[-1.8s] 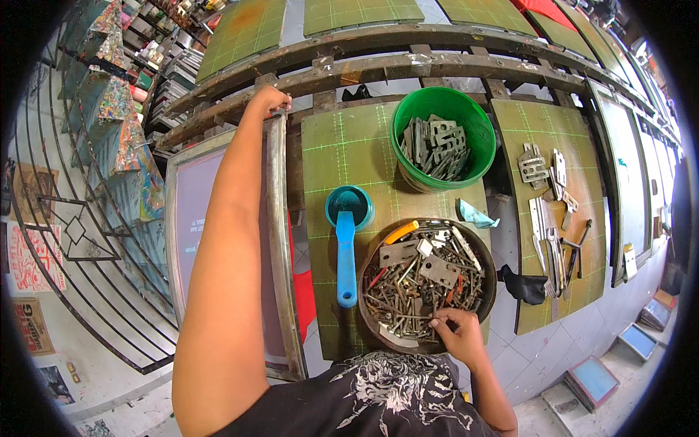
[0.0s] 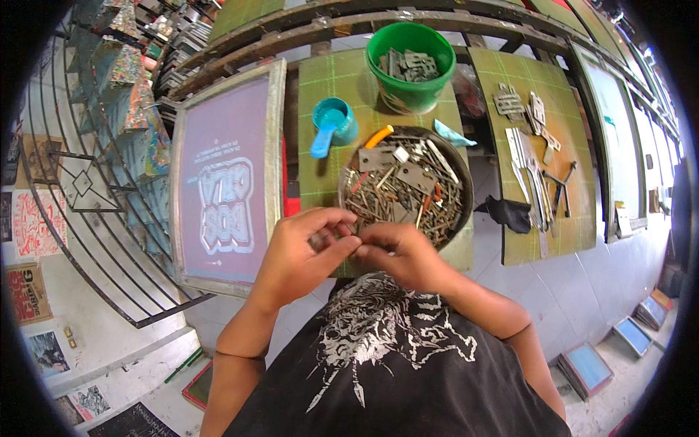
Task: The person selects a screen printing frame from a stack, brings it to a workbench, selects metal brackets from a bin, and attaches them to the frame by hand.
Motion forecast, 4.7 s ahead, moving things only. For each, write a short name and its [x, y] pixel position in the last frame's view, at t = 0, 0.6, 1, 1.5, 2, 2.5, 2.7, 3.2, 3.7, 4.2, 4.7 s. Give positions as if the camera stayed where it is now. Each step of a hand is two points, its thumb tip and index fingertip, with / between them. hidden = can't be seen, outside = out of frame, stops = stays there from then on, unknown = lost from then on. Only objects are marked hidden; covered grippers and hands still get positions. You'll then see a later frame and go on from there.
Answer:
long metal bolt: hidden hidden hidden hidden hidden hidden hidden [432, 207] [435, 197] [413, 211] [396, 243]
short metal bolt: [356, 233] [270, 62] [286, 59] [283, 60] [274, 56] [194, 50] [184, 137] [368, 214] [365, 197] hidden hidden
left hand: [354, 238]/[348, 219] [270, 52]/[271, 60] [290, 51]/[291, 57] [286, 51]/[287, 57] [278, 47]/[277, 50] [187, 50]/[198, 50] [174, 135]/[185, 138] [364, 213]/[373, 217] [374, 203]/[372, 194] [394, 218]/[393, 207] [389, 249]/[386, 238]
right hand: [362, 251]/[357, 243] [366, 276]/[360, 247] [410, 260]/[409, 244] [409, 259]/[408, 244] [437, 246]/[437, 236] [418, 213]/[425, 207] [418, 212]/[424, 207] [446, 209]/[448, 205] [446, 195]/[448, 193] [437, 210]/[436, 203] [405, 247]/[408, 249]

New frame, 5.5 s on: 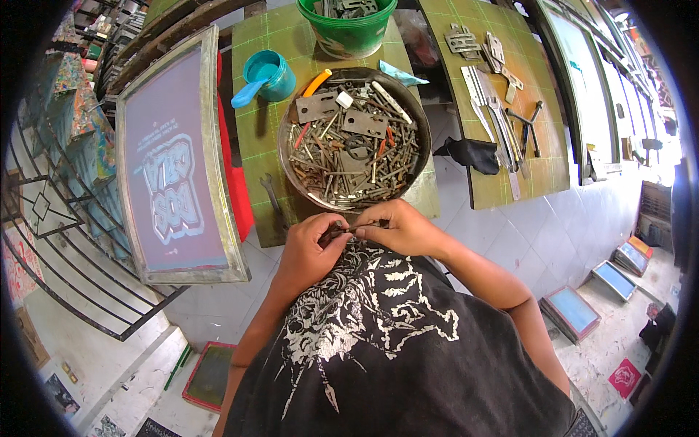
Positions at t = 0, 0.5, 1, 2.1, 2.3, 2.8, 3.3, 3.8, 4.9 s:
long metal bolt: [360, 227] [364, 233] [354, 238] [343, 235] [352, 236] [342, 229] [347, 223] [343, 218] [347, 215]
left hand: [346, 234]/[342, 226] [347, 240]/[343, 230] [347, 246]/[343, 236] [338, 237]/[333, 229] [337, 236]/[330, 232] [337, 229]/[329, 230] [335, 221]/[329, 224] [337, 225]/[332, 218] [337, 220]/[332, 212]
right hand: [360, 232]/[359, 234] [363, 233]/[365, 232] [358, 251]/[362, 244] [350, 246]/[353, 243] [348, 238]/[354, 236] [348, 243]/[351, 238] [346, 226]/[349, 223] [348, 230]/[349, 227] [351, 225]/[354, 221]

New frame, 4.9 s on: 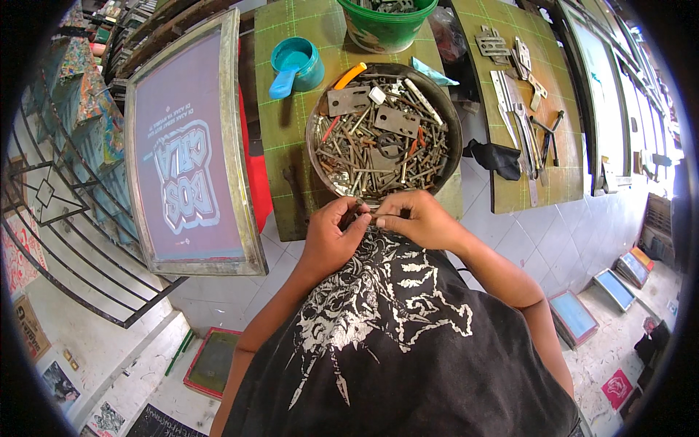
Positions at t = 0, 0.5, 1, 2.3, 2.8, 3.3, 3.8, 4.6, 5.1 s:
long metal bolt: [377, 214] [370, 206] [372, 210] [376, 202] [371, 173] [363, 174] [327, 172] [310, 161] [321, 164]
left hand: [367, 219]/[361, 211] [367, 216]/[363, 209] [364, 215]/[361, 212] [364, 205]/[361, 205] [347, 186]/[353, 192] [351, 165]/[358, 167] [287, 157]/[296, 151] [282, 159]/[286, 151] [293, 163]/[302, 154]
right hand: [380, 225]/[383, 221] [377, 214]/[378, 216] [377, 223]/[378, 219] [380, 208]/[382, 203] [399, 181]/[399, 173] [366, 178]/[363, 164] [348, 176]/[347, 166] [340, 174]/[339, 167] [351, 173]/[351, 166]

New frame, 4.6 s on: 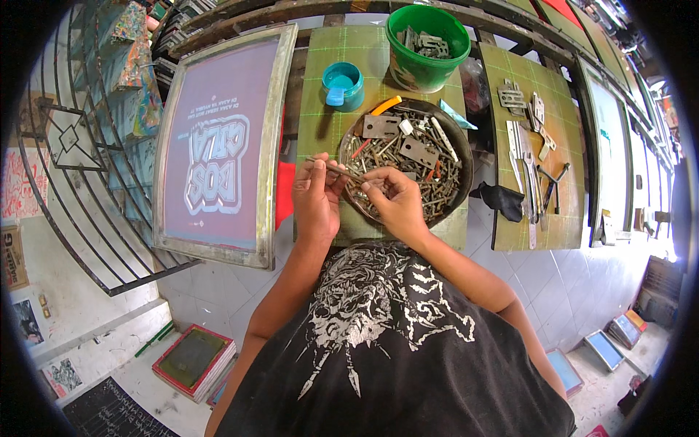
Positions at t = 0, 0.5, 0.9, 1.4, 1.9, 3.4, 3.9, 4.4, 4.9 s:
long metal bolt: [341, 170] [350, 175] [356, 199] [379, 240] [379, 241] [349, 182] [336, 175] hidden hidden
left hand: [317, 163]/[322, 157] [326, 169]/[334, 164] [331, 193]/[333, 192] [369, 247]/[368, 244] [368, 246]/[368, 245] [346, 184]/[348, 188] [335, 172]/[334, 179] [316, 167]/[318, 177] [322, 168]/[327, 177]
right hand: [365, 186]/[365, 180] [374, 188]/[375, 182] [383, 210]/[385, 202] [399, 241]/[397, 231] [399, 243]/[396, 233] [434, 138]/[376, 136] [448, 139]/[382, 133] [432, 135]/[373, 137] [407, 126]/[361, 132]

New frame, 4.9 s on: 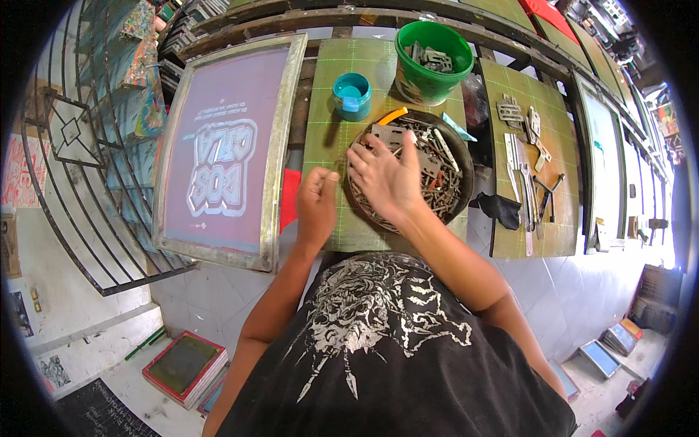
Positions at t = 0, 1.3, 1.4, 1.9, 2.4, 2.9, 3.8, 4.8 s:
long metal bolt: hidden hidden hidden [326, 206] [320, 90] [319, 39] [311, 45] [288, 27]
left hand: [327, 173]/[332, 182] [329, 184]/[325, 190] [330, 187]/[326, 193] [320, 210]/[322, 195] [249, 217]/[232, 165] [233, 254]/[241, 245] [245, 249]/[254, 246] [268, 34]/[272, 42]
right hand: [413, 134]/[367, 139] [371, 172]/[377, 143] [369, 175]/[378, 142] [337, 210]/[335, 200] [298, 59]/[300, 61] [314, 30]/[319, 35] [307, 41]/[313, 44] [285, 18]/[288, 25]

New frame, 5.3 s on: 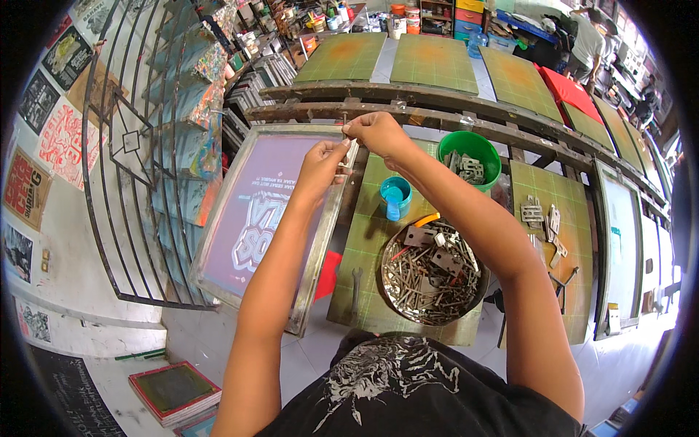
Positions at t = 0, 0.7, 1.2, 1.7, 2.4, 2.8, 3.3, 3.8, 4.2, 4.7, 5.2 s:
teal ink cup with blue spatula: [395, 196] [395, 196] [395, 196] [395, 196] [395, 196] [395, 196] [395, 196] [395, 196] [395, 196] [396, 197] [317, 203]
long metal bolt: [346, 134] [369, 135] [366, 128] [367, 128] [366, 129] [356, 119] [357, 126] [390, 153] [384, 157] stops
left hand: [343, 142]/[343, 149] [251, 289]/[259, 292] [267, 303]/[273, 299] [266, 304]/[276, 301] [281, 306]/[280, 300] [305, 167]/[302, 168] [344, 135]/[343, 144] [281, 301]/[296, 301] [355, 290]/[341, 269] [405, 216]/[389, 190] [332, 220]/[317, 196]
right hand: [344, 128]/[345, 135] [371, 127]/[378, 130] [366, 125]/[374, 129] [366, 125]/[373, 129] [364, 127]/[372, 128] [355, 115]/[358, 119] [356, 125]/[357, 128] [393, 147]/[399, 145] [368, 130]/[381, 126] [506, 299]/[508, 293] [423, 388]/[417, 372]

